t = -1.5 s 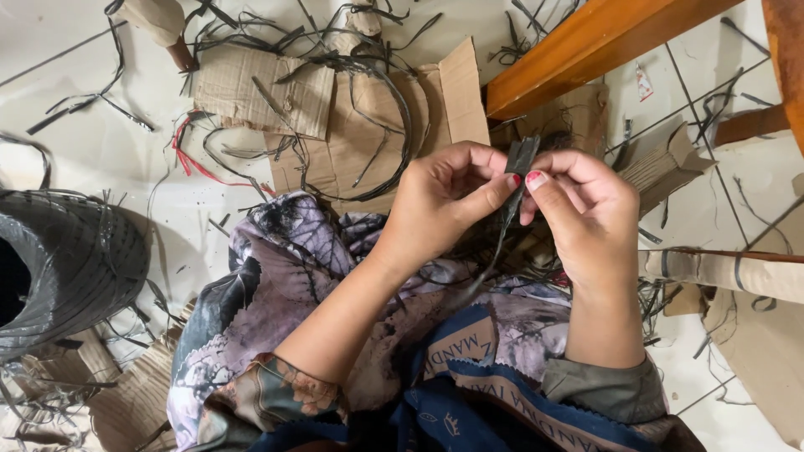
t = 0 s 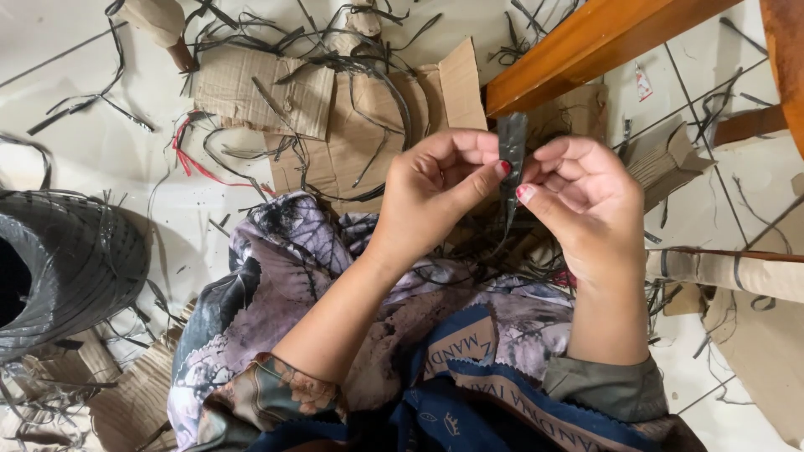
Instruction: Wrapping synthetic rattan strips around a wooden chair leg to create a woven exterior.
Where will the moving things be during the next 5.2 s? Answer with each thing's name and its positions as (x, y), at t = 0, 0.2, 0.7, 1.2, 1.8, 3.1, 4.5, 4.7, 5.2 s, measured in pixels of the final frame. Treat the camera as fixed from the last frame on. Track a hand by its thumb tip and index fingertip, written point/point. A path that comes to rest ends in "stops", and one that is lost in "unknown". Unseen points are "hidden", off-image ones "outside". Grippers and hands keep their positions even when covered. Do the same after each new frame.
black plastic strip: (511, 176) (507, 178) (505, 178) (505, 178) (522, 162) (519, 186) (506, 170) stops
left hand: (506, 171)/(500, 143) (505, 166)/(496, 139) (507, 170)/(497, 143) (504, 170)/(495, 145) (503, 164)/(490, 157) (507, 183)/(505, 163) (522, 186)/(507, 127) (514, 180)/(506, 130) (515, 175)/(494, 161)
right hand: (517, 187)/(541, 153) (518, 192)/(539, 154) (510, 200)/(536, 157) (504, 196)/(529, 163) (521, 173)/(547, 155) (523, 181)/(528, 172) (509, 191)/(517, 187) (511, 192)/(520, 182) (516, 188)/(524, 180)

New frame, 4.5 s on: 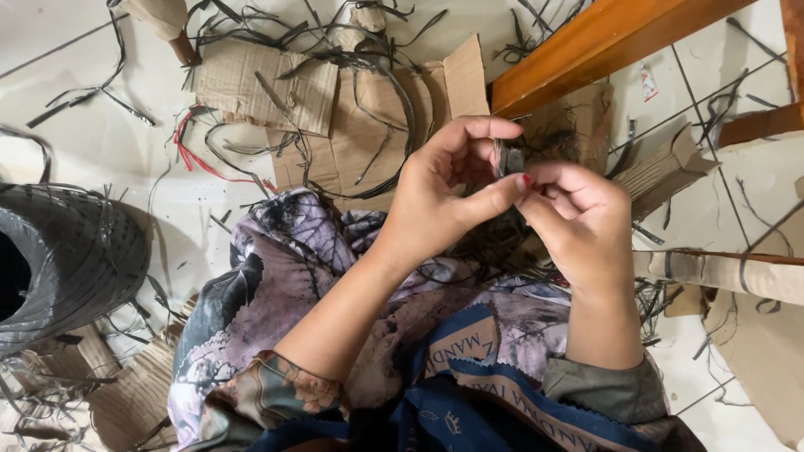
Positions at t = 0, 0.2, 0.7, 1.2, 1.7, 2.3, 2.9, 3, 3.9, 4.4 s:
black plastic strip: (513, 169) (514, 169) (517, 170) (523, 173) (523, 182) (520, 190) (515, 205) (514, 207) (472, 158) (515, 166)
left hand: (529, 186)/(515, 126) (521, 180)/(513, 129) (522, 174)/(502, 160) (523, 176)/(496, 161) (517, 173)/(490, 169) (512, 179)/(510, 171) (507, 180)/(505, 183) (508, 180)/(504, 182) (435, 104)/(454, 112) (477, 200)/(464, 192)
right hand: (515, 191)/(523, 186) (517, 192)/(526, 182) (522, 188)/(530, 179) (522, 186)/(532, 177) (522, 188)/(529, 181) (529, 172)/(535, 162) (528, 175)/(532, 171) (529, 178)/(531, 173) (512, 201)/(516, 177) (582, 147)/(573, 139)

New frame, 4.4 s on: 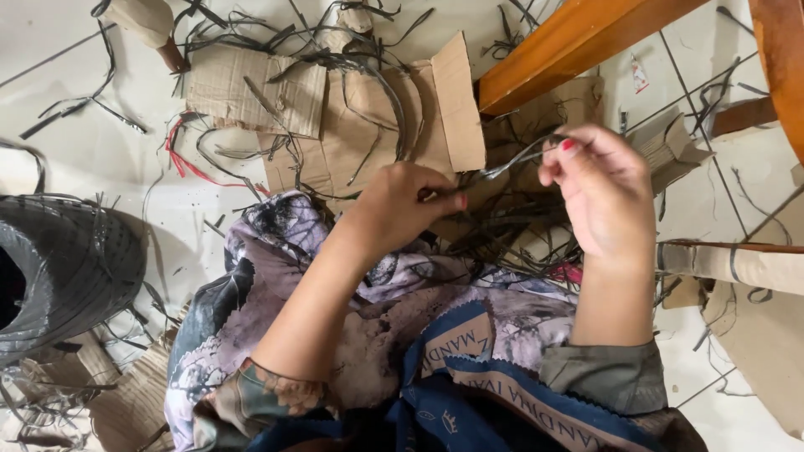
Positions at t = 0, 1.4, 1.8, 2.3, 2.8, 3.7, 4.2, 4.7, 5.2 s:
black plastic strip: (502, 166) (573, 102) (484, 138) (484, 157) (421, 144) (350, 232) (468, 177) (532, 184) hidden
left hand: (465, 201)/(453, 192) (436, 183)/(427, 200) (498, 175)/(494, 156) (480, 171)/(480, 167) (421, 112)/(433, 118) (342, 115)/(337, 109) (457, 162)/(481, 161) (454, 216)/(464, 192) (420, 239)/(432, 226)
right hand: (567, 145)/(559, 137) (548, 132)/(530, 168) (473, 187)/(479, 220) (484, 167)/(498, 146) (502, 178)/(497, 172) (522, 133)/(521, 133) (501, 193)/(495, 147) (563, 190)/(557, 189) (516, 205)/(513, 200)

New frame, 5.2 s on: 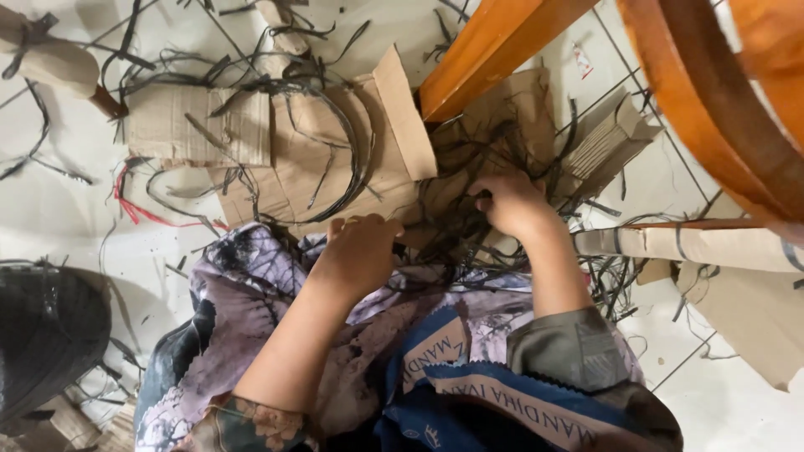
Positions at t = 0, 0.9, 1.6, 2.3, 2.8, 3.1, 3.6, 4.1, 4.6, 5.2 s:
black plastic strip: hidden hidden hidden (414, 200) (455, 198) (455, 204) (438, 199) (434, 170) (428, 158) (430, 166)
left hand: (383, 254)/(396, 238) (376, 243)/(378, 246) (455, 239)/(445, 189) (460, 313)/(445, 297) (444, 247)/(430, 242) (448, 203)/(445, 197) (427, 190)/(431, 193) (426, 191)/(420, 162) (435, 167)/(421, 155) (422, 180)/(423, 167)
right hand: (478, 205)/(474, 200) (515, 202)/(511, 196) (487, 233)/(461, 214) (439, 196)/(430, 172) (447, 215)/(453, 198) (460, 234)/(475, 219) (455, 222)/(467, 202) (449, 186)/(465, 161) (440, 170)/(456, 144) (446, 181)/(458, 154)

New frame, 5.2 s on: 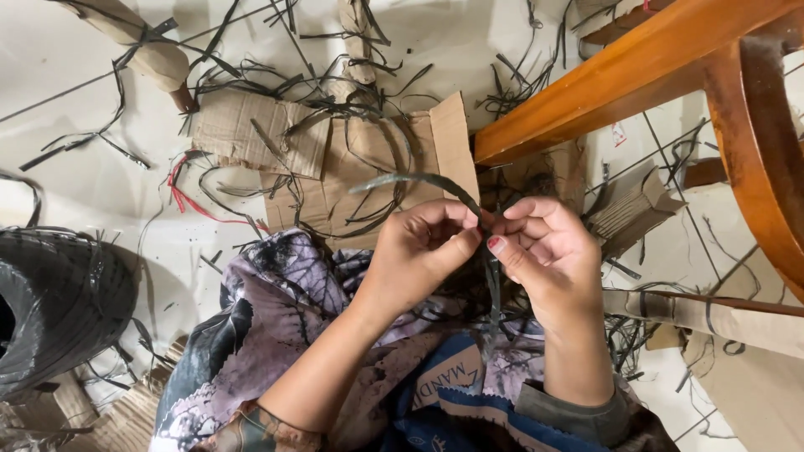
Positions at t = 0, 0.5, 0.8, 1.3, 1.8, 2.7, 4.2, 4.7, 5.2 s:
black plastic strip: (484, 223) (490, 228) (490, 226) (493, 227) (491, 226) (490, 214) (494, 212) (493, 200) (485, 218)
left hand: (475, 237)/(477, 223) (487, 250)/(481, 234) (485, 247)/(484, 233) (493, 253)/(489, 222) (491, 235)/(493, 214) (482, 226)/(484, 224) (480, 232)/(487, 221) (482, 232)/(486, 230) (495, 250)/(491, 213)
right hand: (496, 240)/(511, 215) (501, 236)/(522, 209) (502, 236)/(525, 208) (507, 231)/(527, 207) (496, 238)/(521, 214) (495, 236)/(517, 211) (491, 229)/(513, 208) (500, 234)/(521, 213) (494, 237)/(518, 220)

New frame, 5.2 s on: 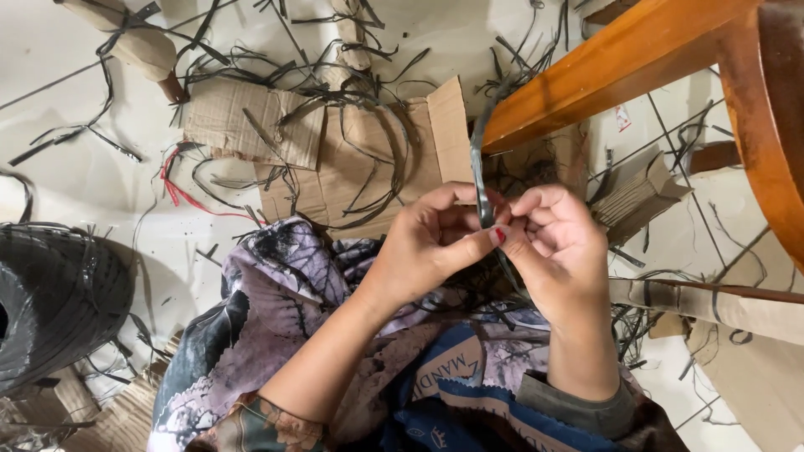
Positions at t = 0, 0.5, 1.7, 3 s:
left hand: (496, 239)/(491, 202) (494, 237)/(475, 235) (475, 222)/(470, 227) (475, 217)/(477, 227)
right hand: (495, 226)/(519, 209) (497, 235)/(521, 215) (512, 243)/(531, 210) (492, 246)/(500, 216)

